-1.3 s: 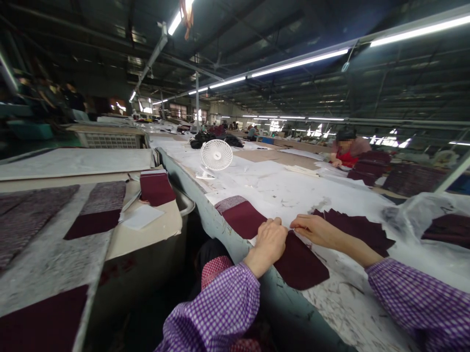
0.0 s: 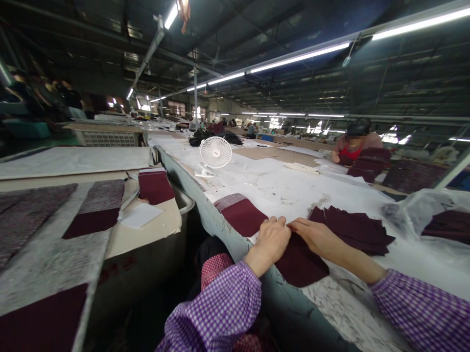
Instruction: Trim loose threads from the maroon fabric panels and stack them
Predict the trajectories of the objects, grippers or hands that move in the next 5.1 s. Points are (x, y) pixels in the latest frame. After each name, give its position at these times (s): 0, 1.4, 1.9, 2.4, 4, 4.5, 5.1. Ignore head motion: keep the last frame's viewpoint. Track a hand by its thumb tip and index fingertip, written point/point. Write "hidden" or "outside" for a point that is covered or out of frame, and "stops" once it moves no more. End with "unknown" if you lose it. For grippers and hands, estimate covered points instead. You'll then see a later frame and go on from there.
maroon fabric panel: (300, 260) (289, 261) (291, 258) (338, 228) (348, 231) stops
maroon fabric panel: (241, 213) (241, 213) (241, 213) (241, 213) (296, 207) (283, 251) (296, 253)
left hand: (283, 233)/(289, 235) (257, 233)/(263, 238) (258, 235)/(254, 227) (244, 229)/(249, 233) (255, 205)/(259, 206) (263, 232)/(257, 211) (280, 228)/(284, 231)
right hand: (298, 231)/(285, 230) (292, 236)/(267, 235) (284, 241)/(267, 229) (338, 220)/(336, 212) (290, 213)/(285, 211) (289, 229)/(280, 210) (298, 223)/(292, 221)

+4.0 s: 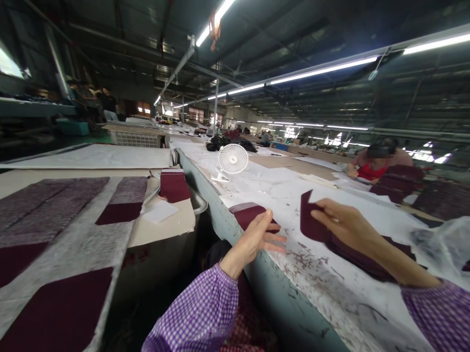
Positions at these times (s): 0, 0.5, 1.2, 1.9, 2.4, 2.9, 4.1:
maroon fabric panel: (314, 219) (299, 263) (311, 267) (312, 268) (312, 268) (308, 267) (303, 268)
left hand: (272, 213)/(275, 214) (278, 241)/(273, 220) (295, 240)/(299, 244) (292, 242)/(300, 246) (295, 242)/(299, 246) (281, 239)/(280, 246) (272, 237)/(276, 245)
right hand: (308, 225)/(302, 223) (305, 241)/(296, 222) (314, 237)/(308, 234) (309, 239)/(307, 243) (317, 239)/(304, 237) (309, 245)/(295, 245) (303, 244)/(278, 241)

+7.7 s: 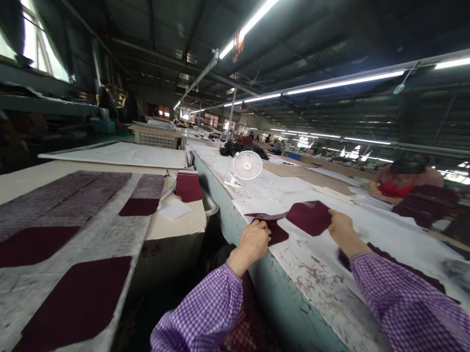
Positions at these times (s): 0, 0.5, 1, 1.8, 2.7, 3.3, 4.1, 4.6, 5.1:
maroon fabric panel: (308, 217) (317, 257) (311, 287) (324, 285) (323, 285) (324, 285) (325, 285) (321, 283) (321, 282)
left hand: (270, 237)/(271, 239) (305, 235)/(295, 229) (288, 248)/(285, 228) (307, 253)/(310, 259) (306, 252)/(314, 258) (304, 253)/(315, 259) (305, 254)/(314, 259) (297, 250)/(301, 256) (295, 250)/(297, 256)
right hand: (323, 202)/(326, 207) (318, 265)/(309, 265) (321, 263)/(308, 241) (326, 252)/(319, 253) (322, 254)/(320, 259) (324, 252)/(319, 254) (328, 256)/(315, 250) (326, 259)/(310, 256) unknown

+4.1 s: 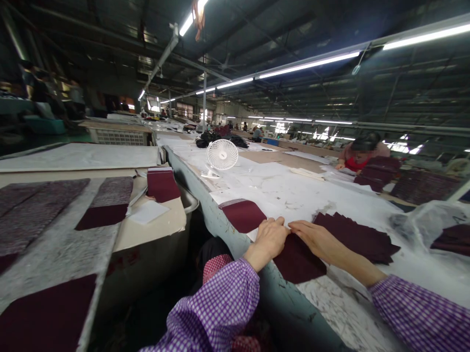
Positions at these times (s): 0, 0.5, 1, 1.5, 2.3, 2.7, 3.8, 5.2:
maroon fabric panel: (298, 258) (294, 257) (293, 256) (289, 257) (286, 257) (292, 255) (341, 234) (350, 240)
left hand: (280, 234)/(289, 237) (273, 232)/(277, 236) (271, 232)/(274, 237) (260, 229)/(265, 233) (256, 228)/(260, 232) (258, 228)/(260, 225) (236, 213)/(241, 211) (231, 221)/(241, 212)

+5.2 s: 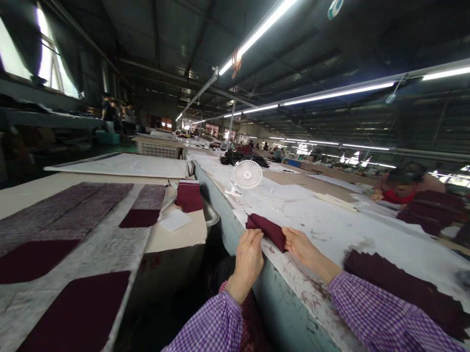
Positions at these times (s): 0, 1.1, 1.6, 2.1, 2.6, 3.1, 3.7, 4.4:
maroon fabric panel: (269, 231) (359, 233) (335, 237) (367, 230) (346, 274) (337, 319) (325, 281) (316, 277)
maroon fabric panel: hidden (344, 260) (303, 267) (295, 252) (295, 249) (295, 243) stops
left hand: (256, 242)/(266, 235) (301, 237)/(288, 226) (283, 242)/(276, 251) (276, 234)/(279, 223) (292, 230)/(315, 252) (306, 273)/(299, 253) (308, 268)/(295, 263) (301, 259)/(291, 259)
right hand: (280, 229)/(277, 232) (358, 198)/(353, 208) (342, 204)/(347, 208) (367, 203)/(369, 209) (327, 253)/(319, 257) (336, 289)/(316, 262) (331, 261)/(325, 244) (314, 280)/(320, 298)

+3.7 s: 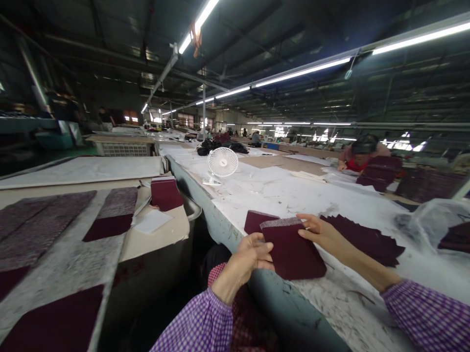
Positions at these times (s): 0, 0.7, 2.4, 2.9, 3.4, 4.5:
maroon fabric panel: (292, 249) (285, 248) (293, 241) (294, 252) (297, 265) (310, 276)
maroon fabric panel: hidden hidden (278, 254) (270, 232) (266, 225) (266, 225)
left hand: (277, 242)/(268, 239) (271, 234)/(265, 236) (261, 230)/(261, 223) (250, 221)/(253, 220) (275, 236)/(270, 228) (294, 243)/(300, 248)
right hand: (299, 230)/(295, 217) (284, 250)/(290, 264) (300, 223)/(300, 229) unknown

